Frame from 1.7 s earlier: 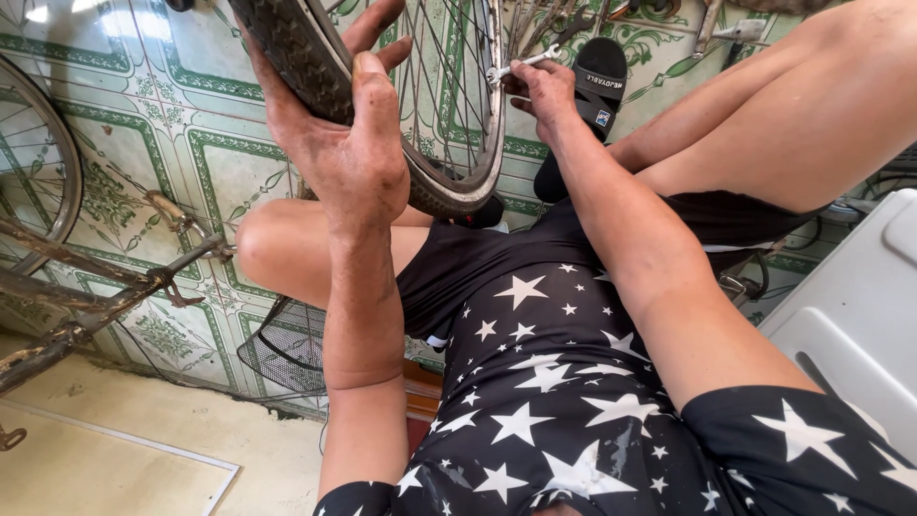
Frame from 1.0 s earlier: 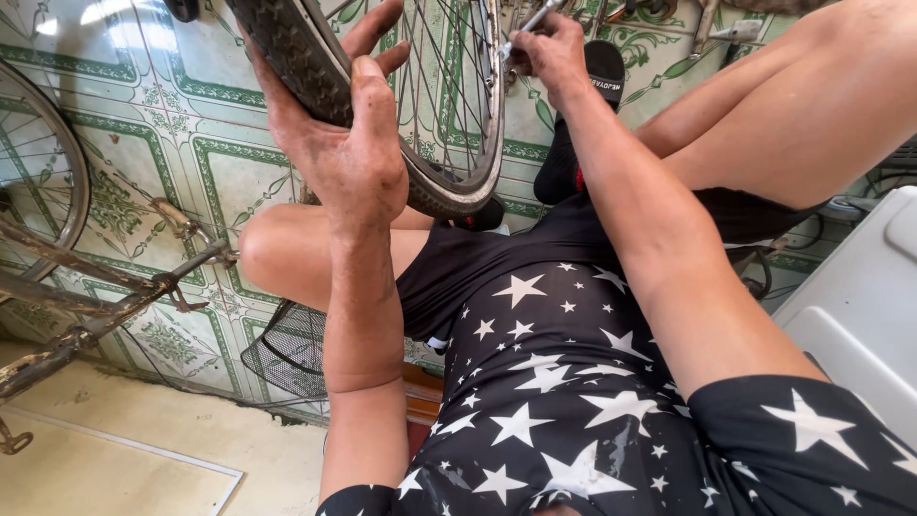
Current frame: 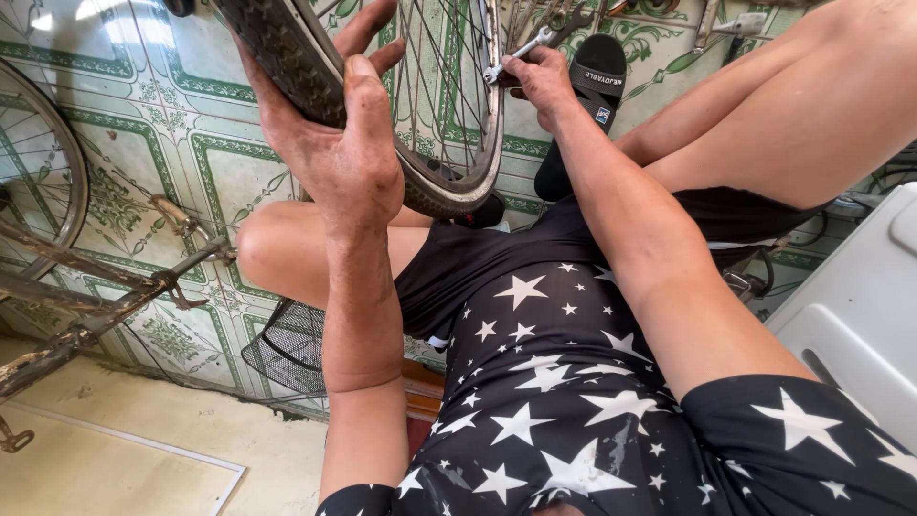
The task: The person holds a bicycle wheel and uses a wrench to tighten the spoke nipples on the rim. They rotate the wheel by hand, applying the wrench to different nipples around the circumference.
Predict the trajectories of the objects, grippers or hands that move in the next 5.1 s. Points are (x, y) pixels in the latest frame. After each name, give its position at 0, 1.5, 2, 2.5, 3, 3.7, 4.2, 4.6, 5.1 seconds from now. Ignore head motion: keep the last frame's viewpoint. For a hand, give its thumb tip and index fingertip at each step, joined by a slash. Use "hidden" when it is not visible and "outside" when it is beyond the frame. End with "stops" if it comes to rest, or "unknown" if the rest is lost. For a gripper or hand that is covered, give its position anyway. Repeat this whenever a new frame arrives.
small silver open-end wrench: (519, 54) (524, 64) (518, 50) (521, 50) (503, 39) (522, 61) (521, 62) (520, 63) (506, 40)

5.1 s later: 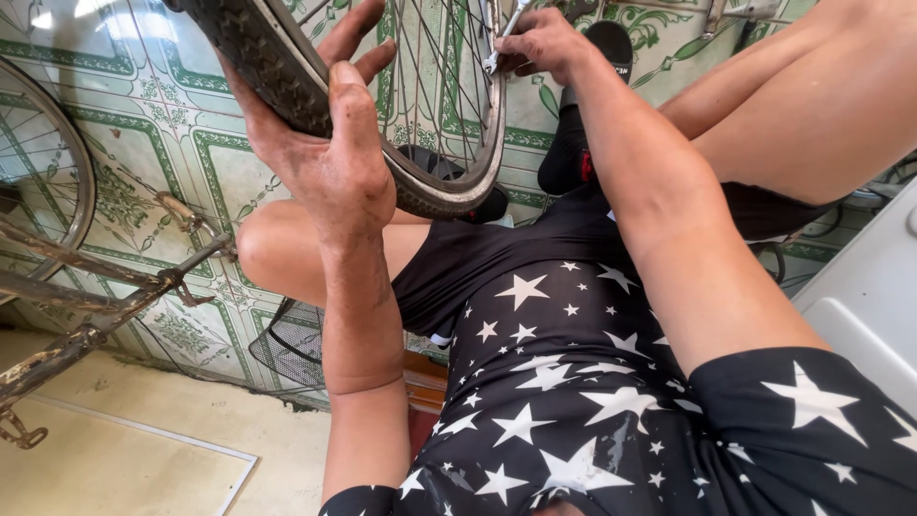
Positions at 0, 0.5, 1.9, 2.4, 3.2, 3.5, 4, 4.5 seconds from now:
small silver open-end wrench: (506, 32) (520, 19) (513, 34) (501, 21) (524, 52) (522, 51) (519, 37) (499, 21)
bicycle wheel with knobby black tire: (393, 77) (393, 79) (394, 72) (394, 66) (394, 80) (394, 77) (394, 65) (395, 50)
left hand: (337, 77)/(239, 17) (337, 74)/(235, 14) (337, 67)/(234, 8) (335, 68)/(234, 5) (341, 69)/(231, 8) (342, 66)/(234, 7) (338, 61)/outside (342, 54)/outside
right hand: (499, 43)/(499, 42) (514, 23)/(512, 23) (503, 41)/(501, 44) (502, 21)/(502, 29) (513, 54)/(510, 53) (512, 52)/(509, 54) (506, 41)/(504, 41) (498, 28)/(495, 36)

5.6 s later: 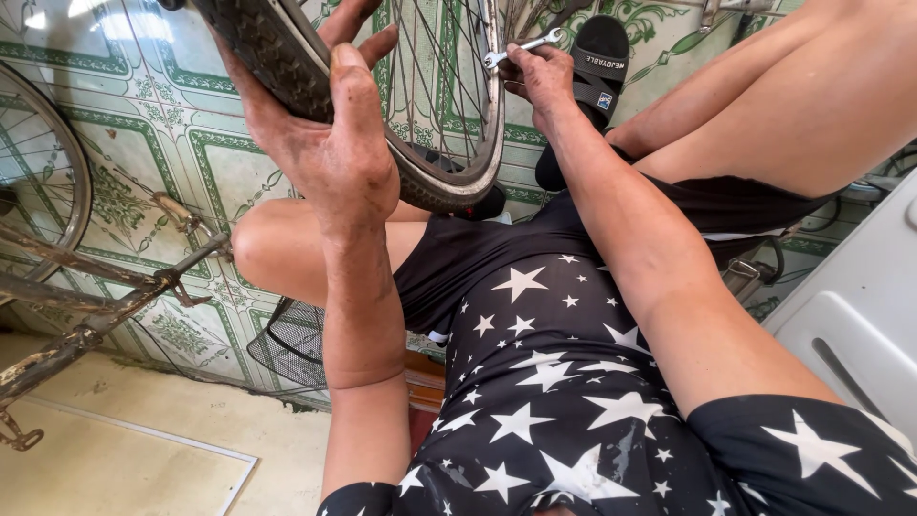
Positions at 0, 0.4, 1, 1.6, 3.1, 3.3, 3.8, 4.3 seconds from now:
small silver open-end wrench: (523, 47) (521, 44) (520, 36) (496, 20) (518, 34) (502, 22) (498, 16) (522, 39)
bicycle wheel with knobby black tire: (394, 70) (395, 66) (396, 65) (395, 48) (394, 59) (396, 55) (399, 52) (396, 64)
right hand: (513, 49)/(511, 49) (511, 46)/(509, 47) (510, 40)/(507, 43) (493, 22)/(492, 32) (508, 36)/(504, 42) (499, 26)/(499, 34) (500, 14)/(501, 27) (513, 41)/(510, 44)

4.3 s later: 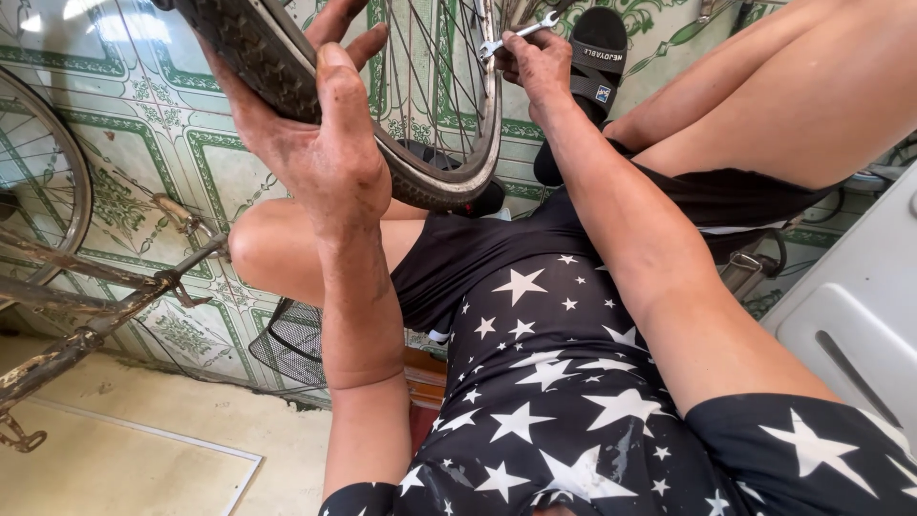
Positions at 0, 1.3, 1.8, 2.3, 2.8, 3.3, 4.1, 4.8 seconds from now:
small silver open-end wrench: (519, 34) (516, 31) (491, 17) (518, 25) (521, 34) (519, 33) (494, 17) (518, 27)
bicycle wheel with knobby black tire: (387, 69) (387, 59) (389, 40) (386, 57) (387, 65) (387, 61) (388, 43) (387, 63)
right hand: (509, 37)/(507, 40) (506, 32)/(502, 35) (487, 14)/(488, 31) (509, 29)/(506, 31) (510, 34)/(506, 40) (510, 34)/(505, 39) (493, 17)/(492, 25) (509, 28)/(504, 33)

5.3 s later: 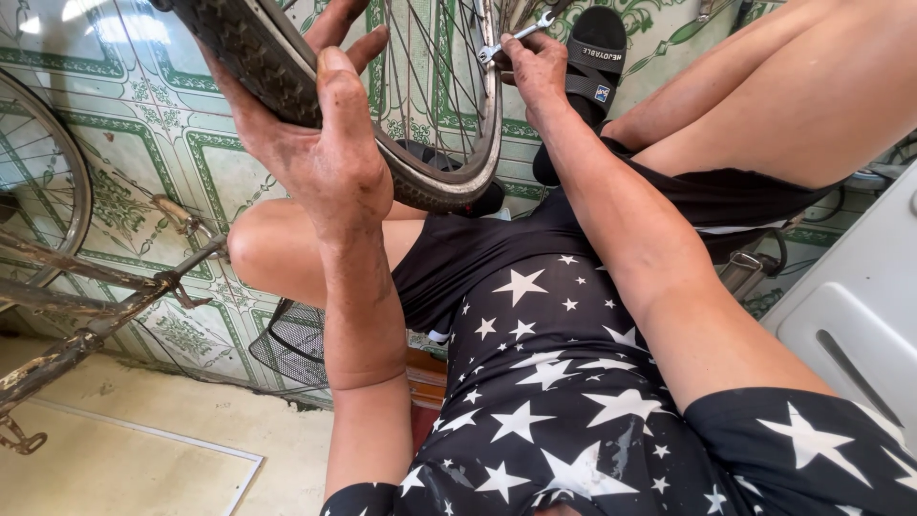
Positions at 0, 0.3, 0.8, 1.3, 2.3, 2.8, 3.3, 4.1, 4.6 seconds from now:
small silver open-end wrench: (517, 37) (518, 34) (513, 31) (489, 23) (520, 42) (517, 30) (496, 20) (519, 30) (517, 35)
bicycle wheel with knobby black tire: (385, 70) (387, 69) (388, 65) (391, 54) (389, 67) (393, 63) (392, 46) (393, 58) (392, 62)
right hand: (507, 38)/(503, 41) (508, 37)/(504, 40) (503, 35)/(500, 39) (488, 22)/(490, 34) (511, 40)/(507, 46) (508, 34)/(504, 38) (497, 21)/(495, 30) (510, 32)/(507, 34) (510, 37)/(506, 41)

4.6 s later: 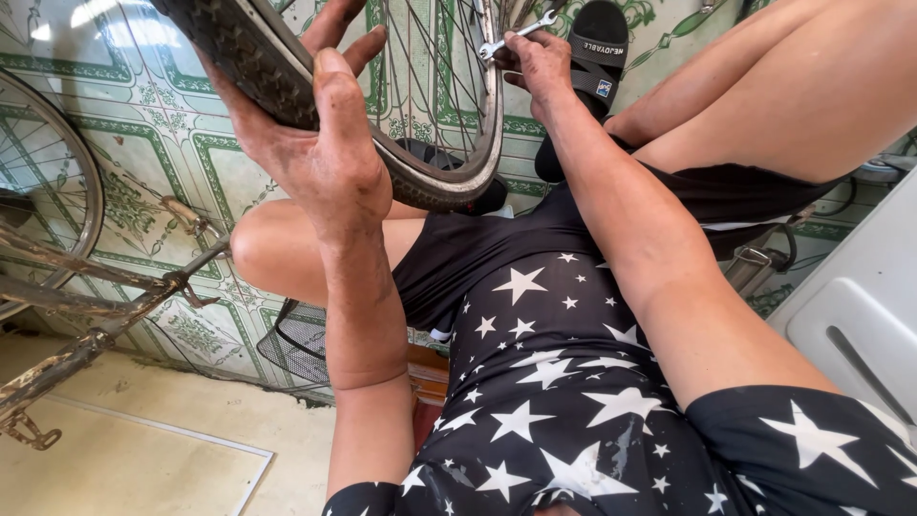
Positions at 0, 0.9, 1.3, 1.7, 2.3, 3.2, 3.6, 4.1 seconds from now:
small silver open-end wrench: (517, 34) (494, 17) (515, 14) (517, 34) (516, 36) (489, 17) (508, 12) (520, 37)
right hand: (510, 37)/(507, 40) (493, 19)/(491, 25) (511, 13)/(508, 15) (509, 35)/(506, 41) (510, 37)/(506, 43) (489, 11)/(491, 20) (508, 11)/(505, 14) (510, 38)/(509, 40)

